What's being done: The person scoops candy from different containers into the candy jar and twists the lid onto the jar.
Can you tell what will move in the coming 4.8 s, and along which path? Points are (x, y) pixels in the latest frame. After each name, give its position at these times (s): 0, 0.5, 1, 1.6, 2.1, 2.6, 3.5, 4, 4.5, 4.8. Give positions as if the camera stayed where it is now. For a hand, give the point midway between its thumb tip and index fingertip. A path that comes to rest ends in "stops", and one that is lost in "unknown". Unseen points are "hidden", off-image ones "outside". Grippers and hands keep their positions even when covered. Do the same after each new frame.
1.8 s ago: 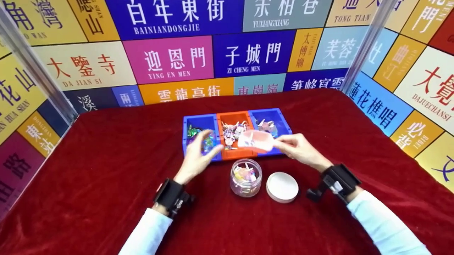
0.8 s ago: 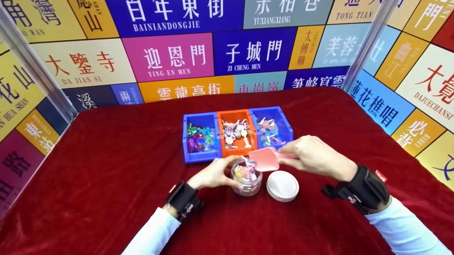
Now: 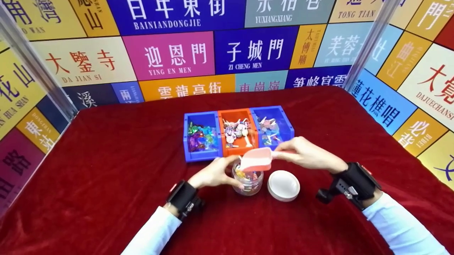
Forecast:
pink plastic scoop: (261, 159) (263, 160) (254, 158) (257, 144) (223, 132) (216, 132) (207, 133) (202, 133) (201, 128) (201, 128)
left hand: (249, 171) (248, 169) (248, 172) (236, 159) (189, 130) (192, 136) stops
right hand: (277, 155) (277, 155) (271, 154) (275, 143) (234, 130) (212, 133) (212, 129) (212, 127) (207, 130) (212, 128)

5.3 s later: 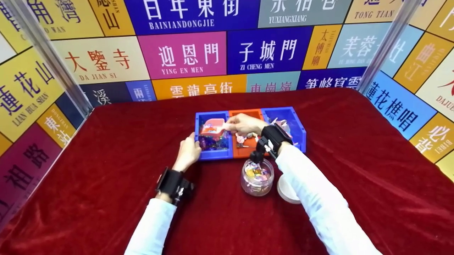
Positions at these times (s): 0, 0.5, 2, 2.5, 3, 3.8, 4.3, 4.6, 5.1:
pink plastic scoop: (216, 127) (224, 121) (275, 157) (280, 158) (282, 156) (248, 128) (222, 131) stops
left hand: (202, 134) (200, 126) (253, 155) (260, 168) stops
right hand: (230, 126) (239, 122) (293, 153) (294, 154) (295, 154) (263, 129) (233, 128) (234, 133) (237, 134)

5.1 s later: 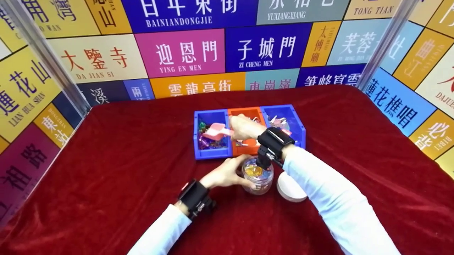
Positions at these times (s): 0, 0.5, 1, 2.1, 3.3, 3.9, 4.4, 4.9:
white round jar lid: (290, 188) (290, 188) (290, 188) (272, 164) (256, 169) stops
right hand: (236, 132) (240, 124) (283, 166) (272, 161) (257, 168) stops

